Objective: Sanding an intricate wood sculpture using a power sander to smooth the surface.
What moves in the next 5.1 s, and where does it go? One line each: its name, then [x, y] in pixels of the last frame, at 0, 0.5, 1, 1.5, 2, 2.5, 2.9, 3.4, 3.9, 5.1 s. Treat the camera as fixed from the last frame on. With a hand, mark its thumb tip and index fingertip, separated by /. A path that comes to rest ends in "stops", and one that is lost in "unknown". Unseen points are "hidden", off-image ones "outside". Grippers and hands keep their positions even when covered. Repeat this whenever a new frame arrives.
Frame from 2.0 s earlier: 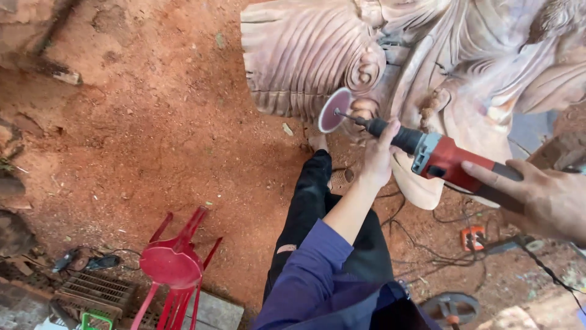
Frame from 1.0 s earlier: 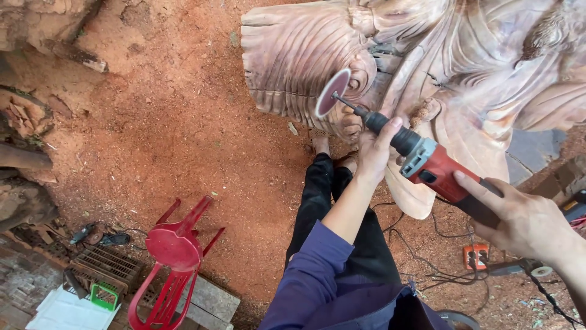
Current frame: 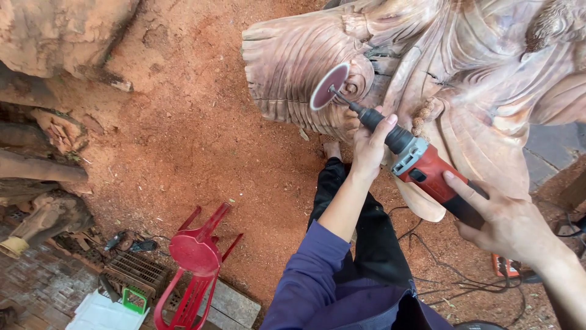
red and black power sander with disc: [418, 163] [401, 163] [348, 152] [356, 122] [354, 107] [421, 69] [433, 53] [469, 58] outside outside
left hand: [393, 117]/[387, 114] [408, 108]/[397, 115] [364, 99]/[358, 94] [387, 79]/[372, 92] [380, 55]/[380, 70] outside outside outside outside outside
right hand: [460, 229]/[449, 173] [410, 235]/[426, 179] [343, 227]/[373, 175] [323, 191]/[365, 152] [325, 183]/[372, 138] [354, 141]/[419, 107] [378, 138]/[439, 94] [412, 155]/[473, 101] [552, 131]/outside [487, 95]/outside

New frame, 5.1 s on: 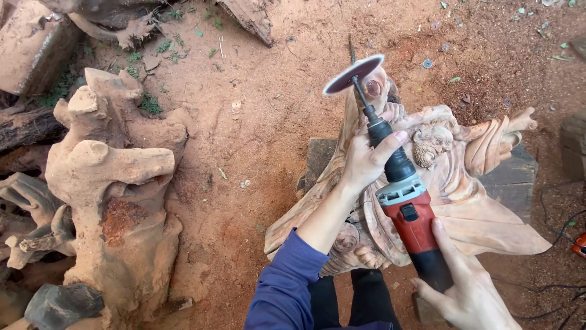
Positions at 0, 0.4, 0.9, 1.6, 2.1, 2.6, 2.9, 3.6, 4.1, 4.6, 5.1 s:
red and black power sander with disc: [404, 197] [398, 197] [394, 199] [394, 195] [390, 200] [385, 200] [386, 201] [373, 214] [372, 213] [371, 228] [374, 237]
left hand: [401, 135]/[401, 123] [398, 138]/[374, 103] [380, 144]/[381, 129] [381, 140]/[383, 124] [377, 145]/[380, 129] [374, 150]/[378, 141] [375, 153]/[378, 149] [365, 168]/[365, 153] [365, 167]/[372, 167] [359, 180]/[365, 167] [366, 187]/[367, 169]
right hand: [417, 287]/[439, 223] [409, 285]/[432, 219] [413, 275]/[421, 215] [415, 274]/[424, 215] [410, 279]/[423, 219] [403, 276]/[413, 217] [404, 275]/[415, 217] [382, 288]/[401, 235] [379, 288]/[399, 233] [386, 306]/[402, 248] [387, 308]/[404, 257]

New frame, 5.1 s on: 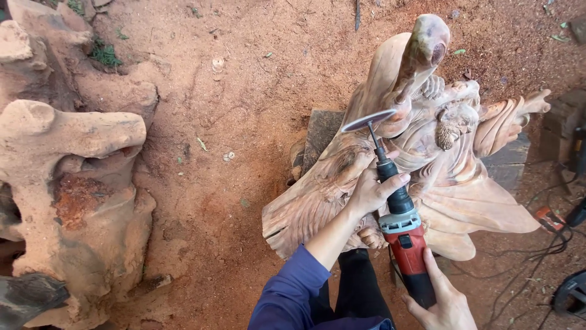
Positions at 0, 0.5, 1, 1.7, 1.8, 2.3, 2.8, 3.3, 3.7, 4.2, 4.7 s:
red and black power sander with disc: [401, 228] [408, 242] [410, 227] [418, 280] [413, 279] [422, 239] [438, 228] [436, 238] [417, 246] [376, 263] [368, 282]
left hand: [404, 177]/[397, 153] [413, 195]/[404, 177] [400, 183]/[392, 169] [369, 232]/[379, 232] [372, 234]/[382, 234] [421, 196]/[421, 201] [435, 187]/[423, 189] [423, 201]/[413, 197] [402, 210]/[397, 204] [369, 226]/[369, 225] [370, 241]/[363, 243]
right hand: [408, 300]/[429, 248] [414, 308]/[428, 256] [430, 290]/[434, 238] [469, 324]/[468, 329] [451, 316]/[449, 316] [427, 294]/[437, 244] [458, 279]/[450, 229] [465, 288]/[450, 238] [441, 295]/[431, 249] [398, 324]/[395, 270] outside/[385, 291]

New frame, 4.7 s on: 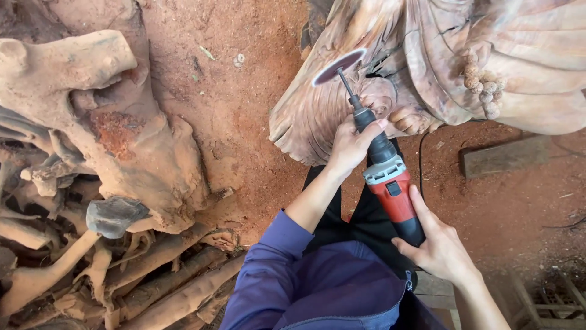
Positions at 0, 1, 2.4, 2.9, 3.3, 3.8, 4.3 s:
red and black power sander with disc: [387, 176] [428, 178] [465, 170] [472, 170] [466, 172] [475, 170] [495, 167]
left hand: [385, 122]/[380, 127] [385, 143]/[382, 126] [405, 159]/[407, 142] [414, 158]/[418, 141] [406, 162]/[410, 142] [414, 160]/[419, 140] [442, 151]/[452, 136]
right hand: [397, 244]/[414, 185] [490, 239]/[459, 178] [562, 197]/[491, 158] [563, 200]/[492, 163] [560, 206]/[490, 159] [570, 205]/[502, 158] [581, 202]/[510, 162]

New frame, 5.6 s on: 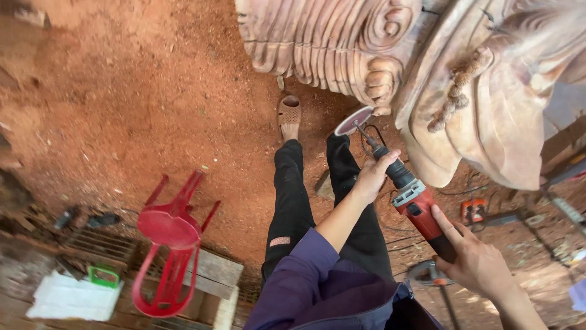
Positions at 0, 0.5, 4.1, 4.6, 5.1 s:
red and black power sander with disc: [412, 198] [313, 211] outside outside [578, 165]
left hand: [393, 154]/[400, 154] [303, 167]/[305, 171] outside/[555, 92] [565, 78]/[549, 78] [538, 101]/[539, 98]
right hand: [436, 262]/[434, 206] [364, 297]/[370, 288] unknown

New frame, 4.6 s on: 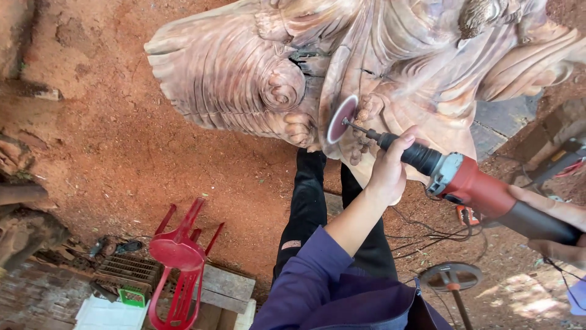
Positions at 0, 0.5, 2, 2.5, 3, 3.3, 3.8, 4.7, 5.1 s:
red and black power sander with disc: [453, 177] [448, 200] [433, 207] [452, 188] [457, 176] [454, 179] [438, 186] [442, 194] [432, 209]
left hand: [413, 133]/[417, 127] [401, 151]/[418, 141] [391, 157]/[408, 146] [397, 147]/[414, 140] [400, 138]/[416, 131] [408, 127]/[422, 122] [413, 132]/[421, 129] [390, 159]/[405, 148] [394, 165]/[408, 155]

